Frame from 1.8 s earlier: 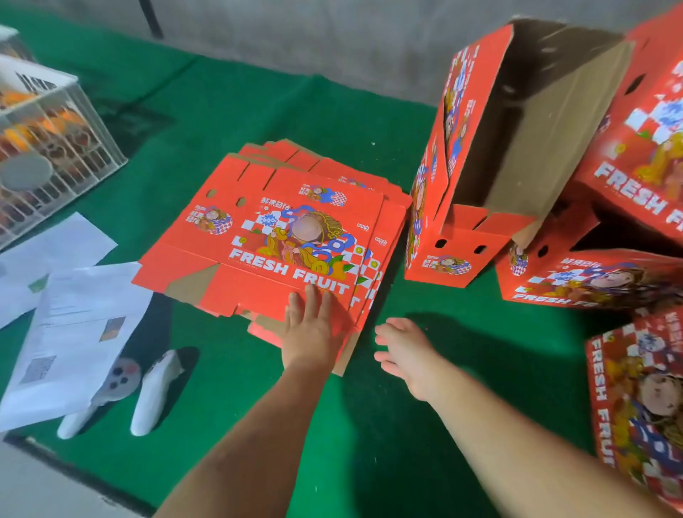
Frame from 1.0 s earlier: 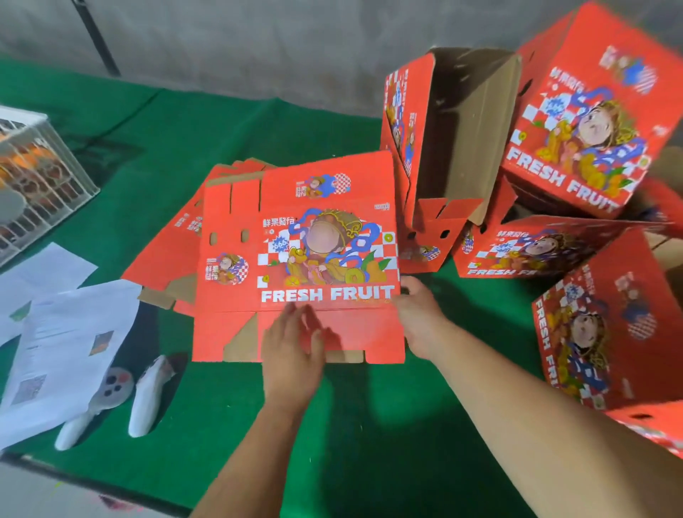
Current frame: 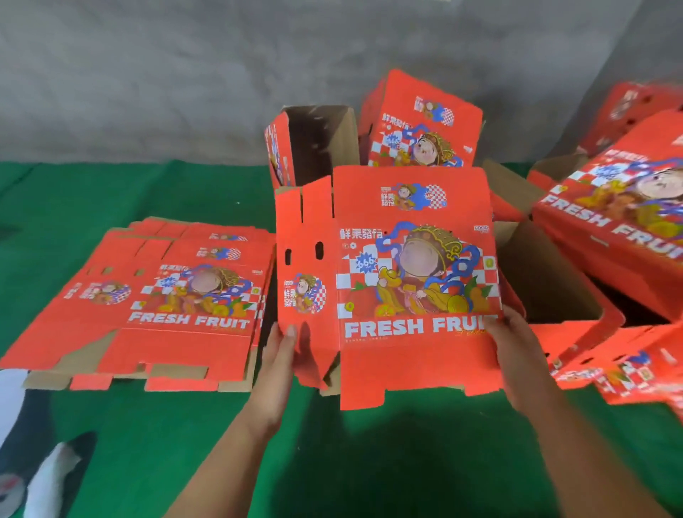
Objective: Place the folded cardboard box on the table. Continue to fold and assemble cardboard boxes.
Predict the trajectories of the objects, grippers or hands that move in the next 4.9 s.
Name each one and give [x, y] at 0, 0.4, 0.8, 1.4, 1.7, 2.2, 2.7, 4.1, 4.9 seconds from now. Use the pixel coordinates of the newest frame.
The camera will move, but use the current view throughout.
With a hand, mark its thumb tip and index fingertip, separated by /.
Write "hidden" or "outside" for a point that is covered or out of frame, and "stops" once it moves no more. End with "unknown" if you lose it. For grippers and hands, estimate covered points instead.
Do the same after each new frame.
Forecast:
red fresh fruit cardboard box: [390, 280] [403, 278] [388, 271] [374, 285] [350, 320] [381, 312] [374, 297] [357, 321] [350, 322]
left hand: [300, 318]/[293, 309] [345, 317]/[308, 301] [327, 303]/[292, 266] [364, 295]/[334, 235] [363, 280]/[378, 224] [426, 264]/[455, 247] [371, 225]/[372, 185] [299, 287]/[302, 245] [321, 271]/[301, 258]
right hand: [480, 317]/[477, 305] [473, 327]/[474, 307] [414, 348]/[418, 334] [382, 327]/[346, 352] [352, 348]/[301, 377] [440, 319]/[459, 266] [442, 298]/[424, 273] [411, 306]/[412, 255] [391, 302]/[419, 255]

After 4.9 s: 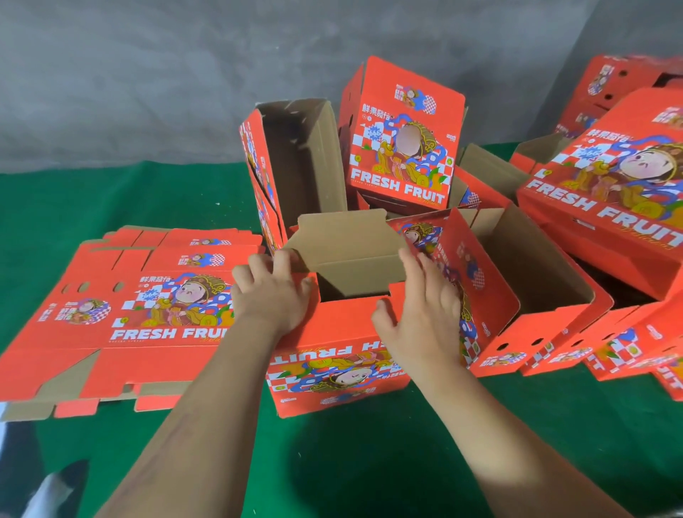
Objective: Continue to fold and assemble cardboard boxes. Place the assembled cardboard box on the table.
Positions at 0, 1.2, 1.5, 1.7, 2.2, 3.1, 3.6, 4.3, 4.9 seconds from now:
red fresh fruit cardboard box: [341, 326] [349, 334] [363, 344] [393, 336] [434, 276] [587, 152] [574, 154] [547, 167] [547, 167]
left hand: [308, 274]/[286, 262] [322, 299]/[303, 253] [263, 282]/[285, 287] [297, 297]/[318, 316] [318, 290]/[316, 248] [396, 280]/[400, 267] [390, 275]/[395, 263] [368, 287]/[376, 278] [242, 358]/[226, 336]
right hand: [382, 303]/[408, 252] [368, 304]/[403, 254] [425, 252]/[424, 266] [468, 232]/[455, 248] [493, 272]/[467, 271] [528, 236]/[626, 204] [497, 227]/[608, 222] [375, 303]/[386, 274] [239, 358]/[256, 338]

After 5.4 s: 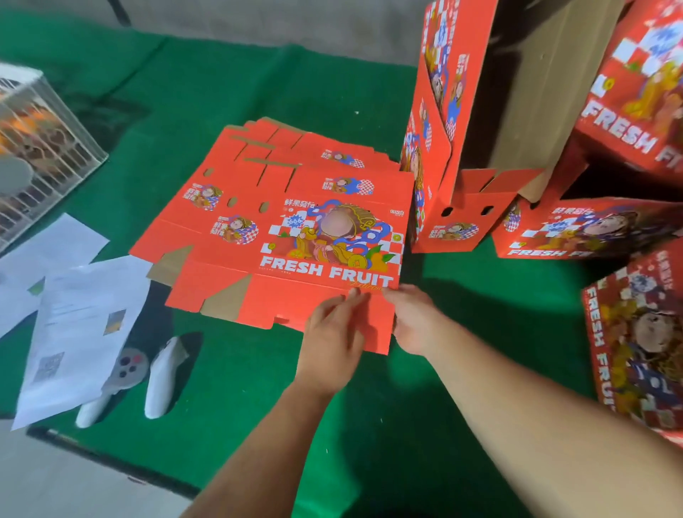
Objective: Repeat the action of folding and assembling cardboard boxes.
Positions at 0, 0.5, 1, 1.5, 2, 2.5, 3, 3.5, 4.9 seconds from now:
red fresh fruit cardboard box: [299, 251] [355, 242] [598, 403] outside outside outside outside outside outside
left hand: [355, 330]/[360, 293] [269, 304]/[258, 296] [349, 314]/[350, 322] [413, 331]/[428, 319] [478, 426]/[415, 305] [406, 339]/[428, 284] [396, 281]/[427, 294] [373, 328]/[392, 309] [480, 338]/[440, 279]
right hand: [378, 287]/[377, 288] [463, 298]/[456, 282] [620, 426]/[610, 390] [612, 416]/[655, 392] [619, 395]/[622, 380] outside/[625, 385] [670, 429]/[647, 369] outside/[669, 364] outside

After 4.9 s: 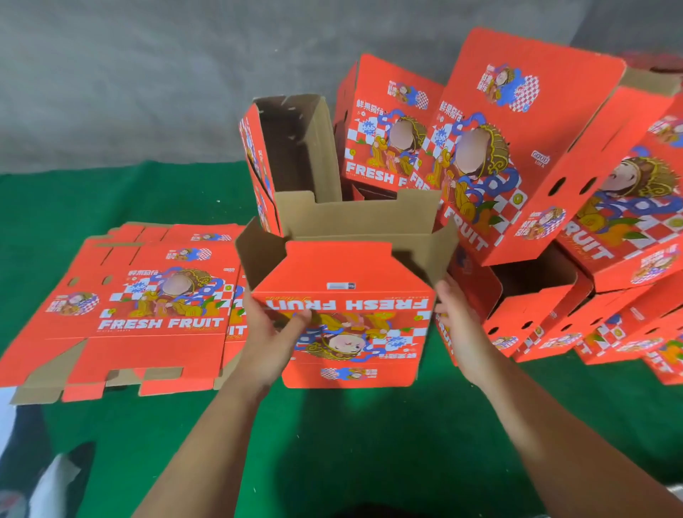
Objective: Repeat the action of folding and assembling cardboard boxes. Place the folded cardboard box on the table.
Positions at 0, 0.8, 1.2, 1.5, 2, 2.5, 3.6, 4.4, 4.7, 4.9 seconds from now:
red fresh fruit cardboard box: [347, 299] [354, 320] [385, 350] [406, 344] [395, 326] [373, 315] [358, 325] [360, 320] [366, 325] [368, 326]
left hand: [311, 313]/[279, 287] [297, 286]/[299, 262] [366, 272]/[380, 248] [399, 275]/[390, 232] [297, 250]/[286, 235] [253, 265]/[265, 262] [290, 323]/[291, 312] [292, 301]/[261, 267] [286, 300]/[269, 249] [292, 309]/[302, 281]
right hand: [431, 274]/[427, 267] [321, 309]/[376, 242] [335, 283]/[364, 218] [397, 273]/[384, 223] [517, 204]/[512, 239] [464, 209]/[459, 232] [431, 224]/[420, 249] [461, 252]/[468, 232] [402, 280]/[425, 253] [409, 256]/[432, 257]

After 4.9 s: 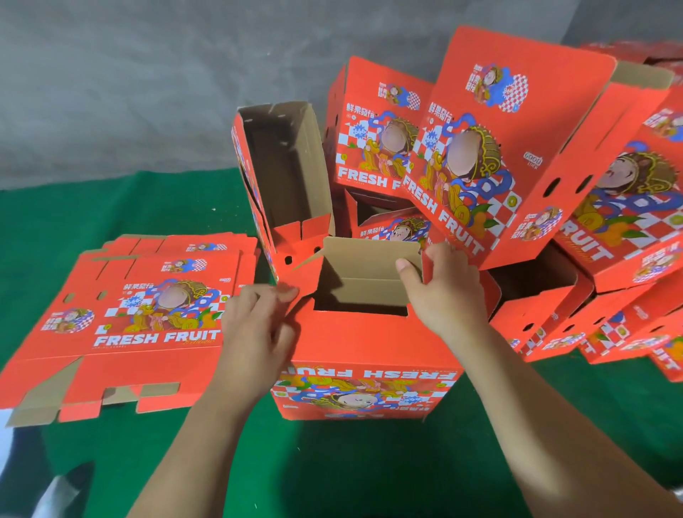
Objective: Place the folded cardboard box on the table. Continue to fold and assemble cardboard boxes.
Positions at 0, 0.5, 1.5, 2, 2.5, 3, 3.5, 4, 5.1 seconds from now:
red fresh fruit cardboard box: [363, 336] [361, 330] [363, 344] [366, 356] [356, 331] [393, 295] [378, 255] [382, 237] [382, 237]
red fresh fruit cardboard box: [123, 326] [123, 326] [123, 326] [123, 326] [123, 326] [123, 326] [123, 326] [123, 326] [143, 319]
left hand: [284, 322]/[293, 293] [331, 284]/[325, 249] [328, 307]/[303, 258] [272, 302]/[273, 296] [296, 374]/[286, 334] [372, 333]/[360, 301] [347, 289]/[321, 260] [332, 292]/[338, 283] [219, 388]/[221, 361]
right hand: [402, 263]/[426, 262] [387, 287]/[420, 233] [385, 323]/[395, 265] [440, 257]/[420, 269] [420, 363]/[424, 313] [419, 371]/[480, 302] [392, 302]/[402, 297] [346, 284]/[343, 291] [245, 338]/[252, 342]

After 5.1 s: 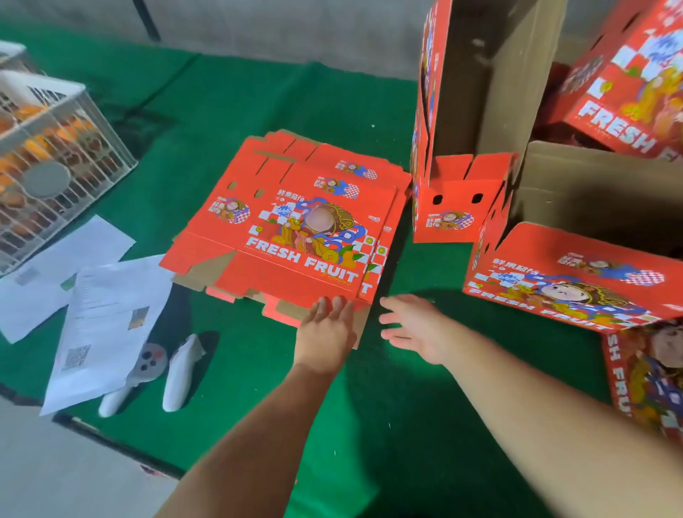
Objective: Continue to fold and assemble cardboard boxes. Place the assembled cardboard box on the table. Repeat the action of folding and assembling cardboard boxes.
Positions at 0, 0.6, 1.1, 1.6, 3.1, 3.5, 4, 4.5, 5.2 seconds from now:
red fresh fruit cardboard box: [286, 230] [310, 264] [404, 276] [475, 353] [483, 460] [488, 447] [456, 382] [500, 374] [477, 341]
left hand: [336, 333]/[345, 305] [408, 378]/[416, 353] [317, 331]/[307, 325] [350, 359]/[386, 363] [358, 489]/[321, 402] [441, 464]/[351, 308] [382, 380]/[400, 391] [490, 471]/[424, 354] [446, 331]/[412, 283]
right hand: [380, 298]/[384, 303] [393, 305]/[395, 300] [536, 377]/[530, 356] [618, 462]/[634, 428] outside outside [538, 482]/[656, 389] [595, 365]/[582, 281] [624, 287]/[552, 279]

